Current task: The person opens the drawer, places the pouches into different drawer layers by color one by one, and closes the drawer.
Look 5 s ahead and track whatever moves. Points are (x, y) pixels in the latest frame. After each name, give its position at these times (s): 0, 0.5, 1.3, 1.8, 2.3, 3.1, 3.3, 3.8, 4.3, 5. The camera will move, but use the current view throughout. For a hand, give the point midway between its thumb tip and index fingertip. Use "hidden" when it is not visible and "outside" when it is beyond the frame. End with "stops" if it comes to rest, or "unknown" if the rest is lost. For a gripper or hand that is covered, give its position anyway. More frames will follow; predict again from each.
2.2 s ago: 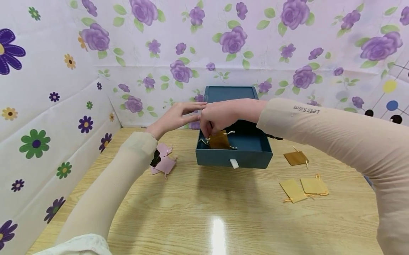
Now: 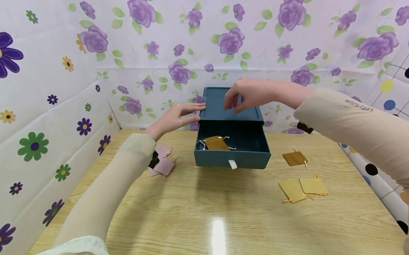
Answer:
right hand: (226, 113) (260, 97) (287, 109) (290, 119) (292, 131) (292, 146) (293, 149) (293, 154) stops

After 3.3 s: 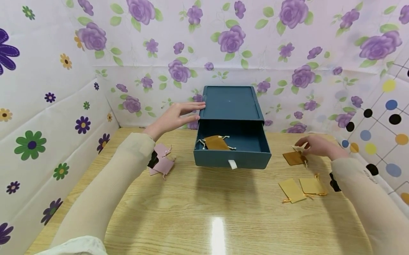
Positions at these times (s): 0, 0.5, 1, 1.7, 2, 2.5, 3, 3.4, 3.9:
brown drawstring pouch: (295, 158) (295, 158) (295, 158) (295, 159) (296, 157) (300, 141) (297, 131) (292, 117) (277, 103)
right hand: (293, 149) (294, 153) (294, 154) (295, 153) (296, 149) (297, 132) (292, 121) (287, 107) (273, 93)

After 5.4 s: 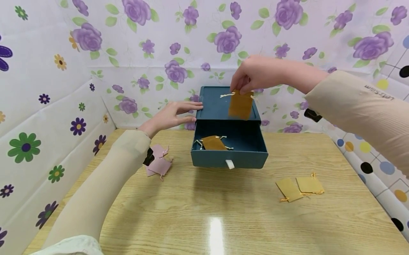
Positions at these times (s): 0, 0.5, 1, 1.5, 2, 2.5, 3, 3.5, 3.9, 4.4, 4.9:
brown drawstring pouch: (241, 105) (226, 122) (220, 129) (217, 133) (215, 134) (215, 136) (216, 138) (219, 138) (217, 139) stops
right hand: (234, 94) (217, 112) (209, 120) (207, 125) (204, 125) (206, 127) (207, 130) (210, 131) (205, 131) (202, 132) (200, 129)

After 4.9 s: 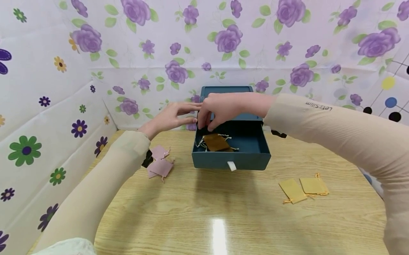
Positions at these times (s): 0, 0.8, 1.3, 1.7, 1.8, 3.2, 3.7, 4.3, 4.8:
right hand: (202, 130) (218, 131) (222, 150) (227, 162) (230, 167) (230, 166) (230, 162) (229, 159) (229, 157)

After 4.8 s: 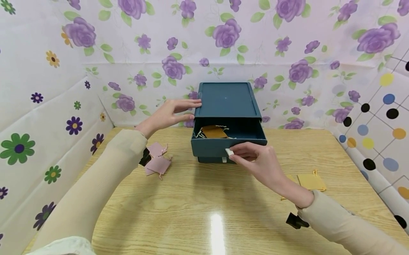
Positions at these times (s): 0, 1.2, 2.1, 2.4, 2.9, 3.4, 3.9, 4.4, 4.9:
teal drawer with white tab: (229, 140) (229, 137) (228, 135) (228, 134) (228, 132) (228, 130) stops
right hand: (227, 154) (228, 149) (228, 144) (227, 142) (227, 138) (226, 134) stops

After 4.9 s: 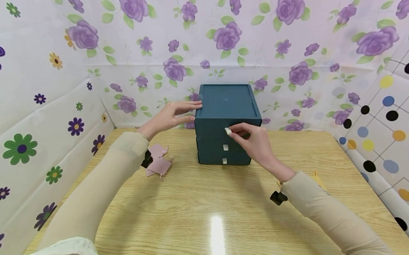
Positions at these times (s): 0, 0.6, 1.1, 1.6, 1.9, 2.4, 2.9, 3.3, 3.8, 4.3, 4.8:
right hand: (226, 132) (226, 132) (227, 132) (230, 138) (229, 142) (227, 146) (224, 149) stops

